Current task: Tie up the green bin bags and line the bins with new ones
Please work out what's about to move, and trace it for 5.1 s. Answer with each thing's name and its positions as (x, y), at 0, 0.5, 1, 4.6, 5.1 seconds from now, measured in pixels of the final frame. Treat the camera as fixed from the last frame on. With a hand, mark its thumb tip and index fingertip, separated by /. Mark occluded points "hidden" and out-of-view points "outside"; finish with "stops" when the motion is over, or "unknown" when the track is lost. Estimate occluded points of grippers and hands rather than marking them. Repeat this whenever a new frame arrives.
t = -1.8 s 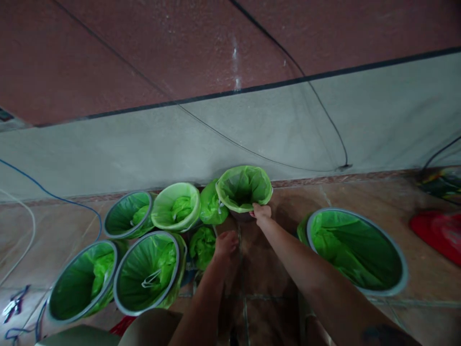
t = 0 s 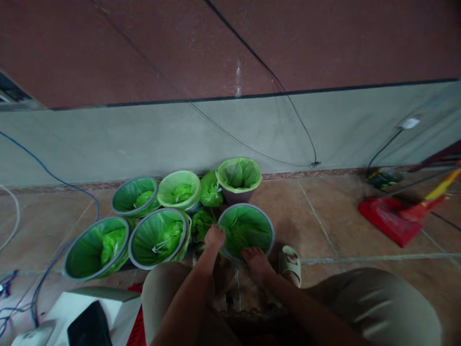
grey bin rim ring: (246, 234) (246, 235) (249, 226) (240, 172) (240, 172)
left hand: (222, 229)/(217, 228) (217, 235)/(216, 230) (220, 217)/(214, 214) unknown
right hand: (247, 263)/(241, 255) (273, 235)/(273, 237) (276, 223)/(275, 225) (275, 202)/(278, 211) (266, 210)/(266, 212)

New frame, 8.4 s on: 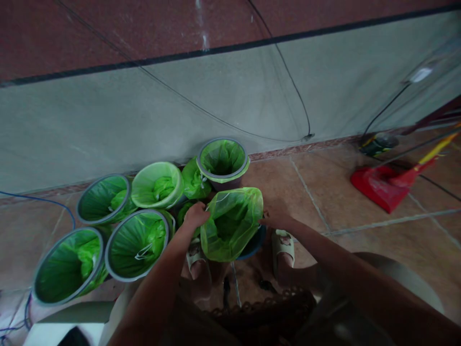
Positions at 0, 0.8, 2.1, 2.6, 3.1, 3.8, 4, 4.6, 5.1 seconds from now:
left hand: (207, 214)/(206, 212) (202, 215)/(201, 219) (213, 218)/(205, 222) (208, 206)/(203, 208) (230, 196)/(229, 192) (239, 206)/(241, 214) (233, 201)/(236, 207) (246, 220)/(248, 225) (236, 207)/(239, 214)
right hand: (259, 221)/(259, 218) (263, 196)/(263, 201) (260, 215)/(267, 220) (263, 198)/(262, 205) (234, 201)/(240, 203) (246, 180)/(251, 180) (247, 179)/(252, 180) (231, 197)/(224, 188) (239, 210)/(237, 209)

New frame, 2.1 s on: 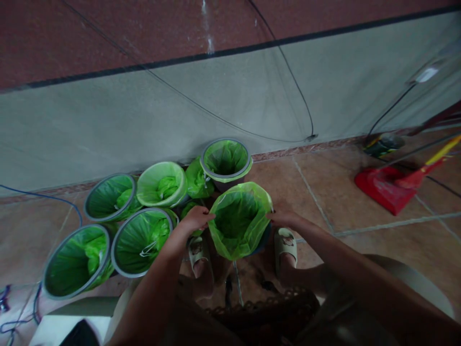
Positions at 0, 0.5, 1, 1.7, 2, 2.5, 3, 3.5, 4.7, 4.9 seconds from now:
green drawstring bin bag: (240, 220) (237, 217) (236, 226) stops
left hand: (216, 217)/(209, 221) (213, 204)/(207, 206) (234, 194)/(233, 190) (243, 205)/(245, 213) (236, 200)/(239, 206) (249, 218)/(251, 223) (239, 206)/(242, 213) (240, 215)/(246, 216) (237, 204)/(240, 207) (236, 204)/(238, 207)
right hand: (263, 215)/(270, 219) (266, 197)/(265, 204) (239, 199)/(244, 201) (250, 179)/(255, 179) (251, 178)/(256, 179) (236, 195)/(228, 186) (242, 209)/(241, 208) (246, 205)/(238, 208) (245, 199)/(245, 204) (244, 194)/(251, 201)

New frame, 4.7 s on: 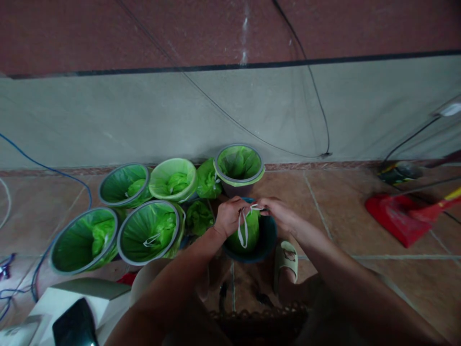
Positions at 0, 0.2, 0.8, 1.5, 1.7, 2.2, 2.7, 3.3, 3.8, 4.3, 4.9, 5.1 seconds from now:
green drawstring bin bag: (245, 231) (245, 231) (244, 231) (245, 232) (243, 232) (245, 232) (246, 234) (248, 233) (241, 236) (249, 229) (234, 236) (211, 184)
left hand: (249, 208)/(251, 212) (248, 208)/(249, 211) (245, 198)/(241, 210) (253, 207)/(251, 209) (250, 209)/(248, 207) (245, 211)/(254, 209) (249, 211)/(250, 210) unknown
right hand: (258, 204)/(256, 209) (258, 199)/(262, 207) (254, 202)/(263, 213) (252, 198)/(251, 210) (250, 209)/(253, 215) (253, 211)/(250, 214) (252, 210)/(252, 215) (254, 213)/(251, 218) (249, 232)/(245, 217) (248, 204)/(247, 213) (241, 209)/(232, 205) (229, 166)/(227, 161)

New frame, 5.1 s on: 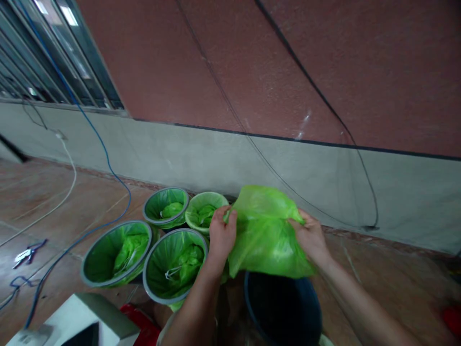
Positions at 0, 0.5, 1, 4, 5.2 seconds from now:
green drawstring bin bag: (267, 233) (241, 200) (235, 197) stops
left hand: (235, 213)/(234, 208) (244, 219)/(248, 221) (259, 230)/(263, 230) (229, 228)/(229, 222) unknown
right hand: (286, 220)/(283, 214) (243, 206)/(236, 200) (251, 206)/(249, 199) unknown

